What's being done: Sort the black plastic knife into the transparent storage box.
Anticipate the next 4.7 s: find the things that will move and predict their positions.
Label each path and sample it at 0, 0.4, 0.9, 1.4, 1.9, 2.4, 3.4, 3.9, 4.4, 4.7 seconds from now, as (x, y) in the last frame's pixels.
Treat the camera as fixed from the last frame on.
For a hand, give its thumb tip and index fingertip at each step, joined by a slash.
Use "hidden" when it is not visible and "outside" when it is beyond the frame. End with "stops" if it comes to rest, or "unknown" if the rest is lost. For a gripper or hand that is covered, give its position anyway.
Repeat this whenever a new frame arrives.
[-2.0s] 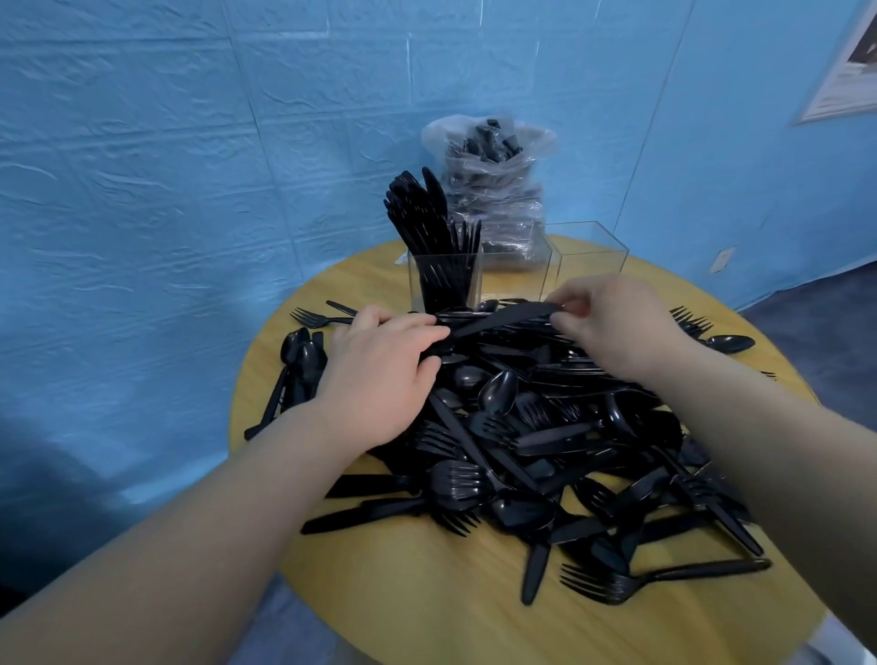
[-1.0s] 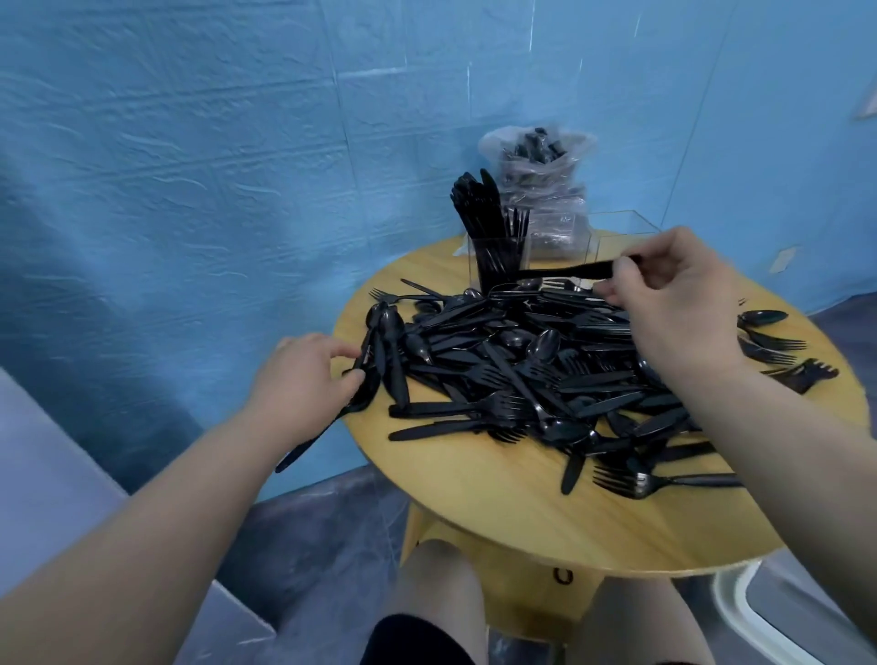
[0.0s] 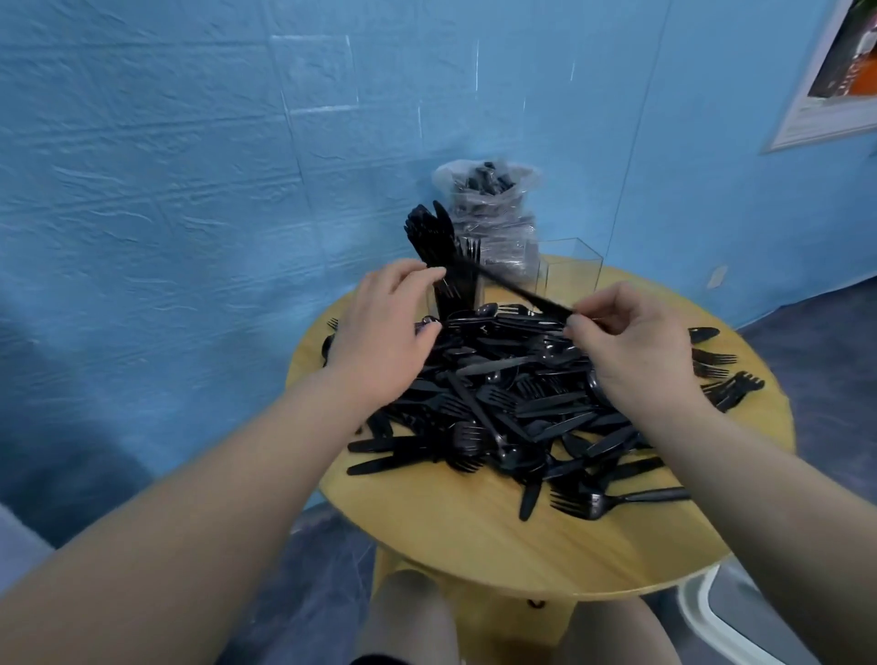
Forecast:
black plastic knives (small bunch): (521, 292) (388, 333) (365, 323) (366, 323) (372, 327) (375, 327) (361, 323) (375, 333) (379, 335) (389, 315)
black plastic knife: hidden hidden (408, 342) (465, 315) hidden hidden hidden hidden hidden hidden
black plastic knife: hidden hidden hidden hidden hidden hidden (414, 379) (427, 369) (451, 332) (443, 326)
left hand: (436, 316)/(439, 259) (350, 356)/(363, 345) (330, 353)/(339, 339) (330, 355)/(339, 338) (334, 355)/(344, 341) (336, 354)/(344, 339) (332, 356)/(330, 375) (344, 363)/(340, 389) (347, 364)/(346, 384) (353, 344)/(357, 364)
right hand: (569, 316)/(571, 314) (448, 325)/(448, 306) (433, 341)/(430, 334) (505, 304)/(502, 298) (404, 372)/(397, 345) (451, 329)/(445, 326) (411, 368)/(416, 350) (429, 363)/(433, 348) (482, 319)/(478, 303) (498, 306)/(495, 301)

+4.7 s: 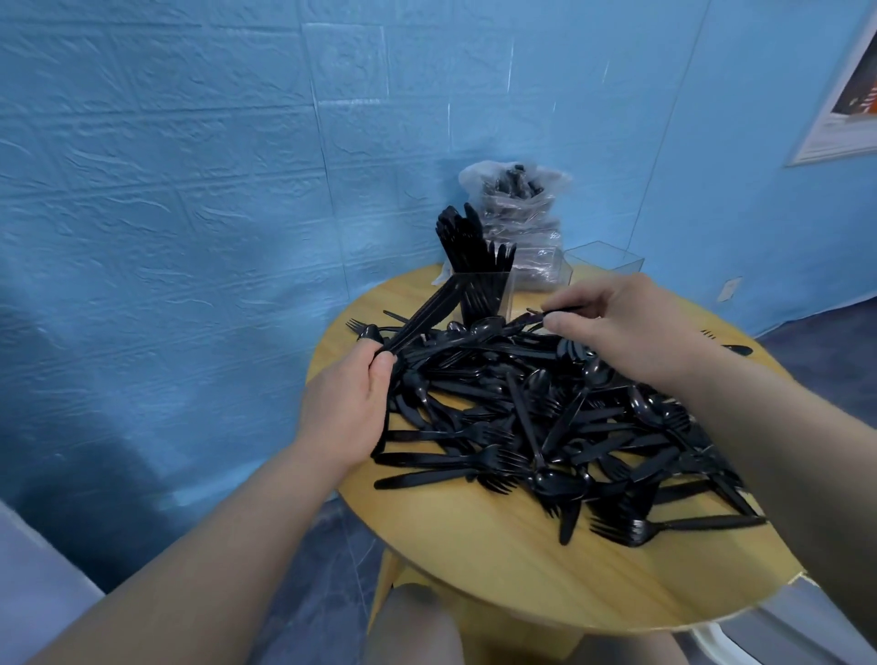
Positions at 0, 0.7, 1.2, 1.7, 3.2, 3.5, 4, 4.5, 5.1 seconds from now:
black plastic knives (small bunch): (422, 319) (521, 318) (537, 284) (534, 220) (503, 257) stops
black plastic knife: hidden hidden hidden hidden (466, 390) (485, 360) hidden hidden hidden
left hand: (385, 349)/(386, 369) (484, 344)/(475, 368) (514, 304)/(511, 301) (460, 287)/(461, 253) (415, 403)/(414, 363) (407, 398)/(403, 361) (384, 394)/(390, 362) (394, 395)/(389, 359) (389, 390)/(384, 358)
right hand: (543, 316)/(538, 311) (553, 288)/(552, 291) (573, 237)/(563, 256) (553, 173)/(549, 172) (474, 389)/(486, 374) (500, 358)/(507, 356) (399, 400)/(410, 393) (397, 390)/(431, 394) (399, 386)/(426, 384)

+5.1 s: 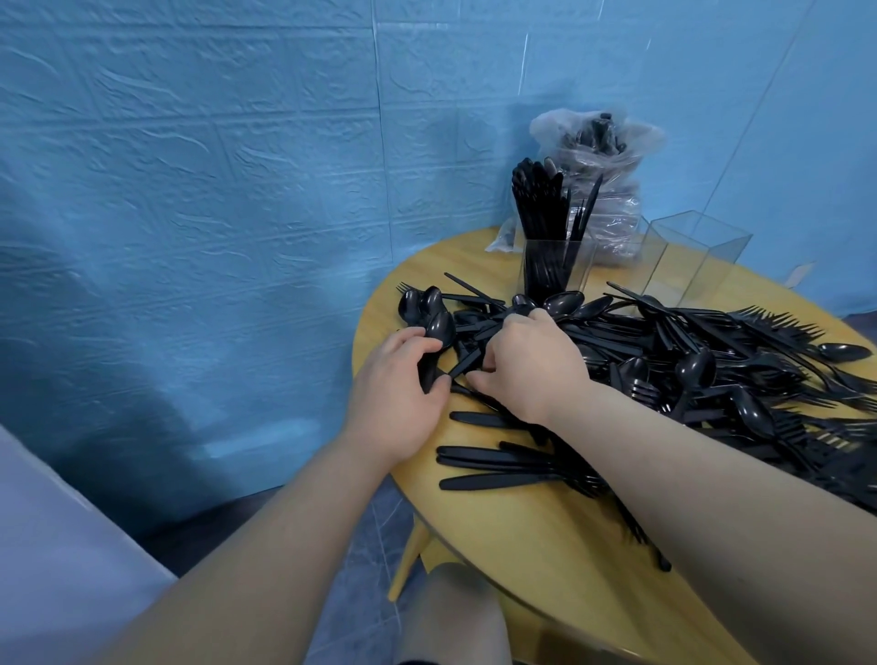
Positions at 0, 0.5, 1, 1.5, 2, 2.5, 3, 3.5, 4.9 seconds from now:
black plastic knives (larger bunch): hidden hidden (612, 308) (527, 295) (492, 301) (473, 277) (564, 274) (578, 251) (466, 284)
black plastic knife: hidden hidden hidden hidden (554, 314) (605, 305) (587, 323) (643, 280) hidden
left hand: (446, 369)/(441, 332) (466, 374)/(451, 331) (482, 363)/(480, 320) (485, 315)/(493, 312) (450, 332)/(456, 325) (439, 314)/(449, 304) (518, 296)/(513, 317) (501, 297)/(539, 320) (432, 318)/(434, 338)
right hand: (457, 366)/(485, 364) (521, 337)/(529, 346) (682, 304)/(685, 311) (684, 294)/(664, 301) (615, 312)/(597, 300) (685, 297)/(684, 302) (648, 320)/(638, 334) (635, 283)/(657, 285) (525, 317)/(526, 301)

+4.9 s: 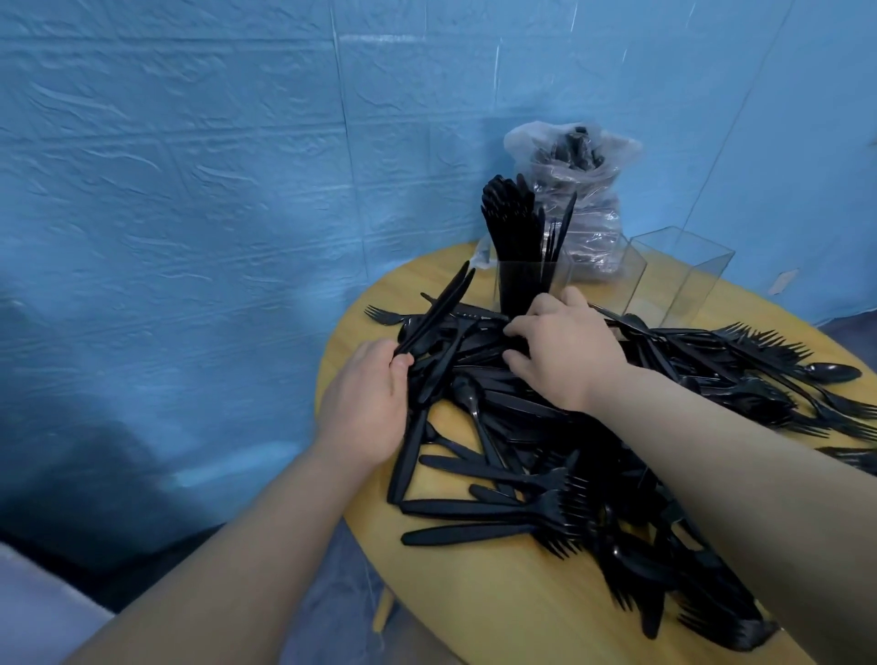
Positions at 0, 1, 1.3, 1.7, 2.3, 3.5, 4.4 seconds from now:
black plastic knives (larger bunch): (436, 310) (447, 312) (449, 315) (451, 318) (426, 302) (446, 320) (413, 303)
black plastic knife: hidden (490, 357) (528, 335) (498, 372) (497, 358) hidden hidden
left hand: (399, 348)/(403, 368) (406, 348)/(411, 361) (406, 349)/(419, 350) (404, 350)/(417, 347) (381, 340)/(399, 342) (458, 388)/(420, 363) (419, 362)/(391, 346)
right hand: (499, 343)/(502, 324) (500, 353)/(504, 341) (532, 341)/(524, 328) (536, 343)/(547, 358) (558, 347)/(556, 350) (541, 342)/(549, 341) (493, 385)/(475, 358)

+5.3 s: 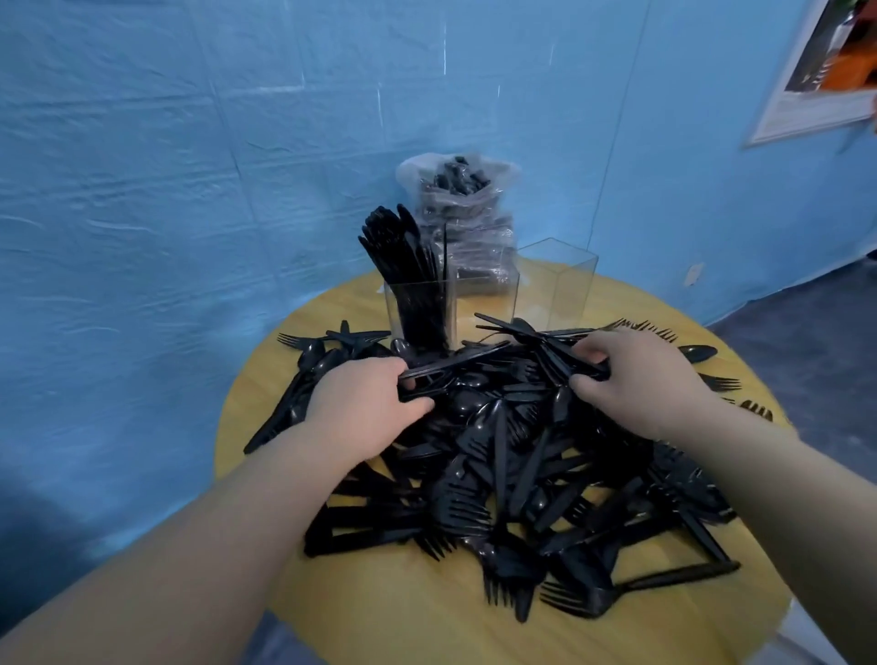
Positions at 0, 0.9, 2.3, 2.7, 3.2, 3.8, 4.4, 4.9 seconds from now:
black plastic knives (larger bunch): (455, 362) (432, 319) (468, 321) (401, 345) (415, 358) (400, 345) (381, 355) (407, 314)
black plastic knife: hidden hidden hidden hidden hidden hidden (435, 400) (441, 345)
left hand: (436, 391)/(410, 387) (407, 355)/(399, 341) (452, 352)/(430, 359) (391, 394)/(375, 378) (414, 421)/(383, 385) (385, 396)/(371, 377) (355, 400)/(353, 390) (356, 340)/(352, 374)
right hand: (572, 370)/(570, 345) (568, 341)/(565, 332) (558, 407)/(531, 369) (536, 357)/(542, 356) (506, 425)/(471, 398) (523, 363)/(522, 344) (468, 385)/(467, 385) (507, 334)/(493, 325)

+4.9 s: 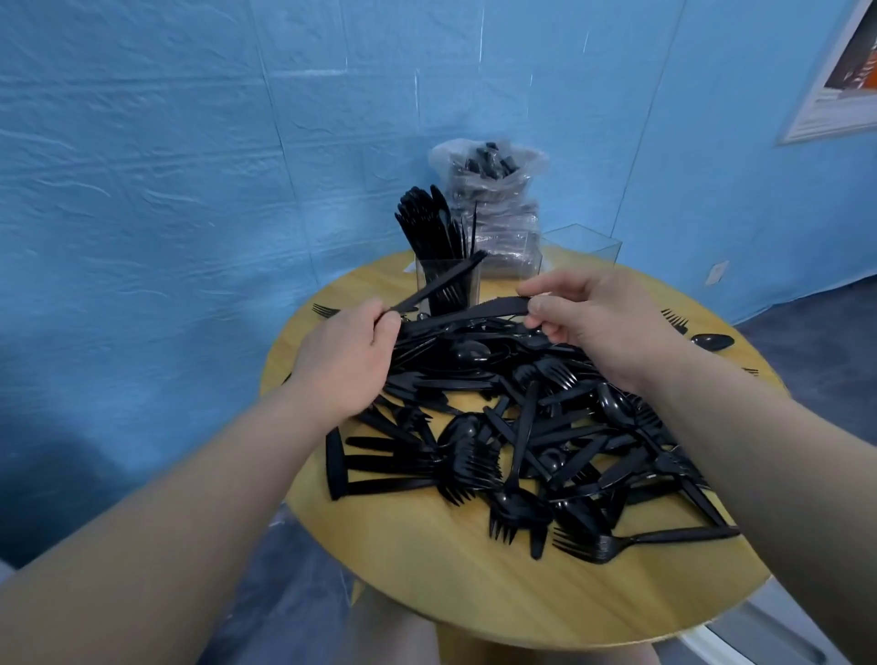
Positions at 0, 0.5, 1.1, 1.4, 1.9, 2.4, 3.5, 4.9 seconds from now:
black plastic knives (larger bunch): (437, 285) (460, 312) (397, 315) (394, 316) (380, 313) (401, 333) (389, 317) (389, 310)
black plastic knife: hidden hidden hidden (431, 365) (453, 334) (432, 338) hidden hidden
left hand: (390, 306)/(385, 338) (411, 329)/(390, 367) (361, 347)/(351, 375) (356, 348)/(355, 371) (351, 349)/(345, 374) (383, 369)/(362, 380) (358, 352)/(343, 379) (353, 357)/(352, 370)
right hand: (530, 306)/(518, 296) (508, 281)/(506, 288) (469, 361)/(459, 339) (456, 360)/(459, 362) (511, 312)/(500, 323) (480, 312)/(479, 318) (479, 336)/(467, 336) (434, 357)/(435, 360)

